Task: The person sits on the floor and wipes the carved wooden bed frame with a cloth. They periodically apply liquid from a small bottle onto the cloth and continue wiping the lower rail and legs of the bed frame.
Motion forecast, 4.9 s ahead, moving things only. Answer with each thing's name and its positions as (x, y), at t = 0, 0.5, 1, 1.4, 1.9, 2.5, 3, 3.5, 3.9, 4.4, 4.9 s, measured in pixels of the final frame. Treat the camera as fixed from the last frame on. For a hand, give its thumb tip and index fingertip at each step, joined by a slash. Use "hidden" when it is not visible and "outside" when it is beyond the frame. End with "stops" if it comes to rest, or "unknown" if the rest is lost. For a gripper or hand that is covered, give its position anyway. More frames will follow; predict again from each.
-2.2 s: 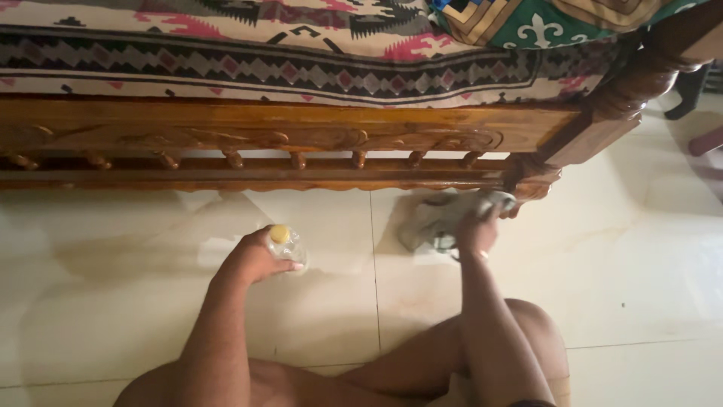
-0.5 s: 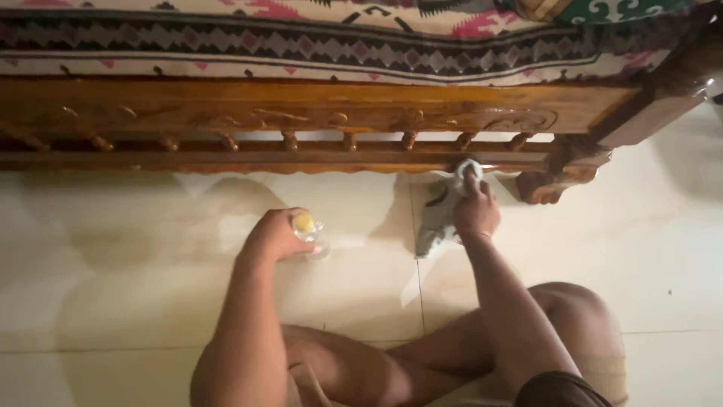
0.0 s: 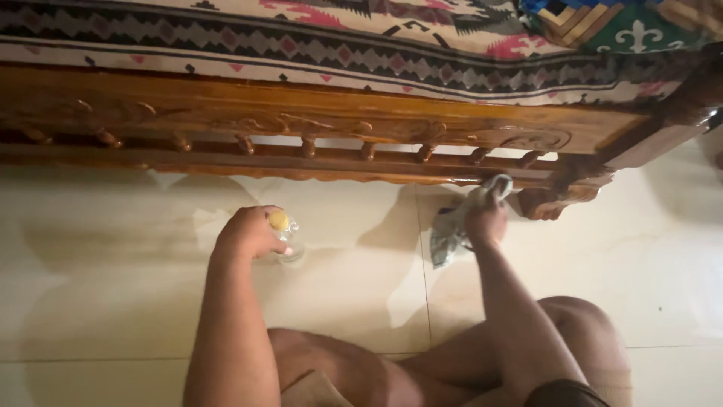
small clear plastic bottle with yellow cap: (284, 232) (279, 233) (282, 232) (287, 234) (288, 234) (288, 234) (286, 232) (283, 234) (291, 233) (310, 265) (308, 262)
pale checked cloth with dark band: (461, 222) (361, 216) (424, 212) (480, 217) (505, 211) (465, 216) (394, 214) (326, 229) (365, 259) (367, 284) (376, 265)
left hand: (287, 254)/(283, 216) (285, 255)/(281, 213) (289, 256)/(282, 216) (295, 254)/(290, 215) (300, 255)/(289, 218) (299, 255)/(284, 218) (295, 253)/(281, 211) (293, 253)/(280, 211) (305, 255)/(290, 213) (308, 293)/(297, 264) (308, 287)/(291, 264)
right hand: (479, 208)/(495, 181) (364, 210)/(355, 184) (447, 207)/(441, 186) (506, 209)/(501, 189) (528, 204)/(555, 185) (479, 208)/(497, 179) (397, 207)/(410, 175) (335, 224)/(331, 201) (390, 232)/(375, 222) (378, 268)/(376, 241) (383, 249)/(379, 228)

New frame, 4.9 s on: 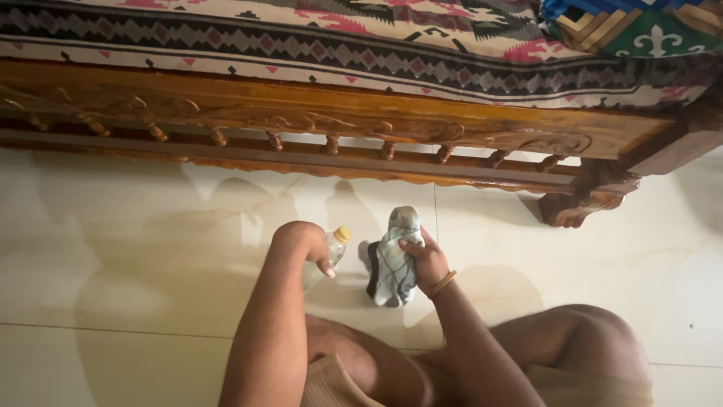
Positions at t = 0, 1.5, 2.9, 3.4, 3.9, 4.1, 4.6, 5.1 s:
small clear plastic bottle with yellow cap: (329, 253) (337, 252) (320, 213) (322, 215) (318, 212) stops
pale checked cloth with dark band: (394, 260) (379, 263) (384, 259) (381, 260) (377, 255) stops
left hand: (328, 276)/(313, 255) (332, 269)/(321, 256) (331, 232)/(320, 198) (332, 239)/(311, 195) (327, 227)/(307, 196) (322, 224)/(306, 194) (308, 229)/(301, 192) (328, 231)/(298, 196)
right hand: (402, 244)/(398, 224) (377, 249)/(379, 223) (389, 242)/(388, 220) (386, 243)/(387, 221) (386, 235)/(388, 218) (385, 237)/(387, 220) stops

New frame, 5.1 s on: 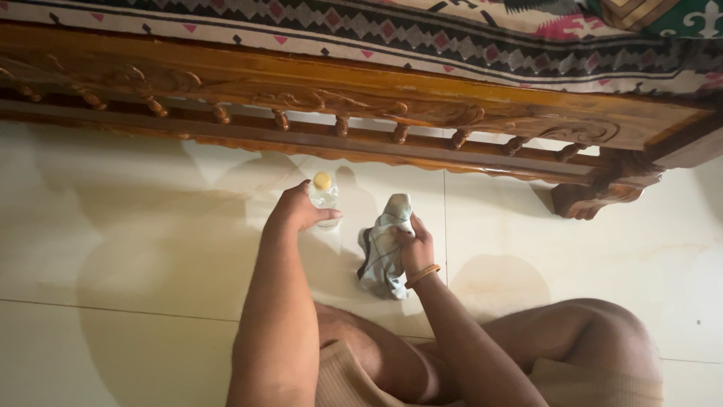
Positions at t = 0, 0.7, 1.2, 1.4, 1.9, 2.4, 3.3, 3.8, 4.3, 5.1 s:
small clear plastic bottle with yellow cap: (324, 198) (334, 201) (350, 225) (351, 235) (360, 242) (359, 245) (325, 206) (295, 196) stops
pale checked cloth with dark band: (385, 250) (385, 249) (391, 253) (391, 255) (391, 256) (390, 255) (398, 255) (409, 230) (427, 201) (329, 170)
left hand: (338, 219)/(307, 180) (347, 216)/(327, 178) (348, 247)/(334, 226) (347, 259)/(330, 241) (360, 264)/(338, 248) (357, 264)/(336, 245) (336, 225)/(315, 190) (302, 207)/(284, 178) (305, 208)/(280, 175) (307, 210)/(280, 175)
right hand: (393, 230)/(396, 209) (406, 224)/(399, 207) (398, 223)/(400, 209) (395, 226)/(394, 215) (393, 226)/(392, 218) (394, 226)/(397, 211) (414, 227)/(423, 213) (426, 215)/(448, 188) (430, 186)/(457, 156) (337, 176)/(322, 154)

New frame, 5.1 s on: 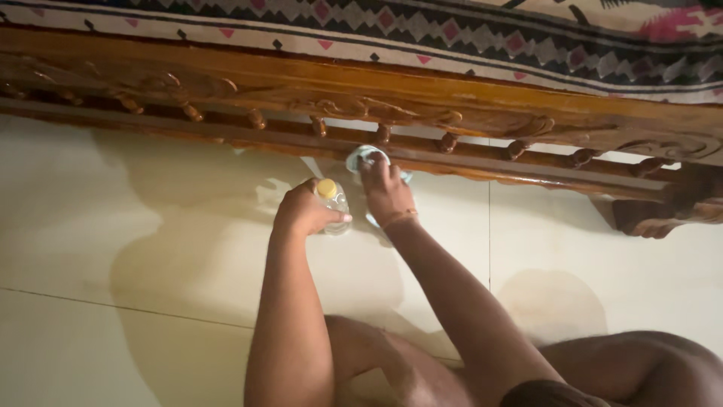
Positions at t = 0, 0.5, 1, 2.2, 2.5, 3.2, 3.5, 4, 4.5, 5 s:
small clear plastic bottle with yellow cap: (331, 205) (320, 199) (315, 198) (315, 197) (316, 196) (315, 197) (318, 197) (318, 195) (321, 198) (367, 211)
pale checked cloth with dark band: (369, 176) (487, 201) (439, 203) (415, 189) (479, 195) (456, 195) (482, 208) (492, 207) (586, 216) (557, 209)
left hand: (347, 221)/(319, 182) (331, 211)/(312, 188) (333, 207)/(304, 188) (337, 203)/(304, 186) (337, 202)/(305, 184) (338, 204)/(305, 184) (340, 203)/(305, 183) (342, 201)/(305, 182) (341, 202)/(311, 182) (384, 228)/(358, 201)
right hand: (378, 183)/(363, 159) (511, 198)/(527, 171) (446, 196)/(444, 164) (439, 176)/(429, 141) (504, 169)/(490, 150) (486, 173)/(486, 141) (518, 196)/(508, 167) (534, 187)/(526, 153) (630, 209)/(633, 176) (594, 195)/(588, 164)

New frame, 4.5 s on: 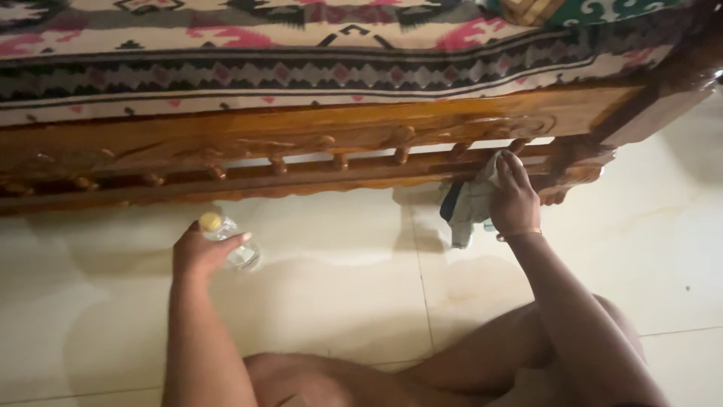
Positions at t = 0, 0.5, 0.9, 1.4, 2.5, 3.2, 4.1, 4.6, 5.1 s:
small clear plastic bottle with yellow cap: (227, 237) (275, 240) (344, 233) stops
pale checked cloth with dark band: (473, 200) (448, 199) (465, 191) (471, 193) (522, 183) (519, 182) (401, 207) (377, 208) (369, 206)
left hand: (247, 238)/(216, 224) (294, 253)/(266, 232) (360, 242)/(335, 218) (363, 238)/(340, 216) (361, 239)/(338, 215) (359, 237)/(338, 214) (359, 237)/(332, 208) (360, 242)/(336, 204) (361, 247)/(345, 200)
right hand: (506, 186)/(500, 157) (475, 180)/(462, 154) (489, 165)/(488, 144) (486, 179)/(487, 152) (549, 167)/(558, 145) (532, 164)/(540, 145) (418, 171)/(410, 167) (394, 187)/(379, 168) (375, 165)/(370, 161)

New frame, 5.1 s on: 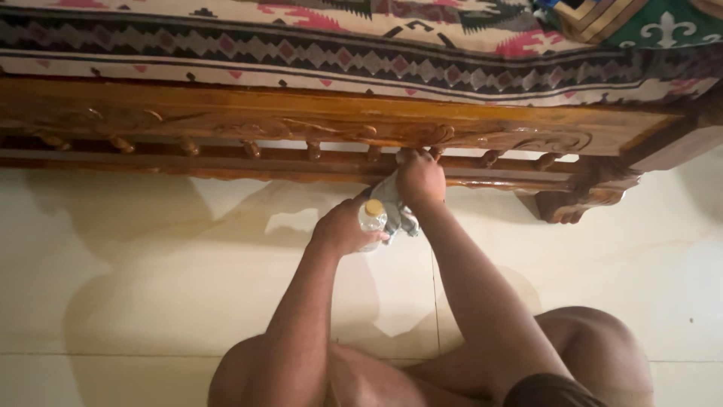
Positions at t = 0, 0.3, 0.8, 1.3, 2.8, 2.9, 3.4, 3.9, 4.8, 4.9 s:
small clear plastic bottle with yellow cap: (372, 223) (374, 225) (353, 228) (315, 220) (321, 221) (321, 221) (304, 219) (280, 222) stops
pale checked cloth with dark band: (394, 202) (403, 212) (384, 198) (360, 220) (345, 204) (343, 201) (331, 218) (292, 191) (313, 206) (326, 226)
left hand: (386, 241)/(374, 193) (384, 242)/(372, 203) (360, 250)/(354, 215) (326, 242)/(314, 202) (329, 242)/(321, 198) (329, 242)/(322, 199) (313, 240)/(308, 205) (286, 241)/(280, 210) (291, 236)/(278, 200) (288, 237)/(270, 200)
right hand: (405, 163)/(400, 159) (422, 193)/(407, 173) (398, 165)/(400, 148) (368, 194)/(369, 171) (339, 182)/(341, 153) (339, 180)/(336, 158) (322, 190)/(306, 172) (285, 175)/(278, 152) (314, 190)/(308, 176) (334, 209)/(323, 190)

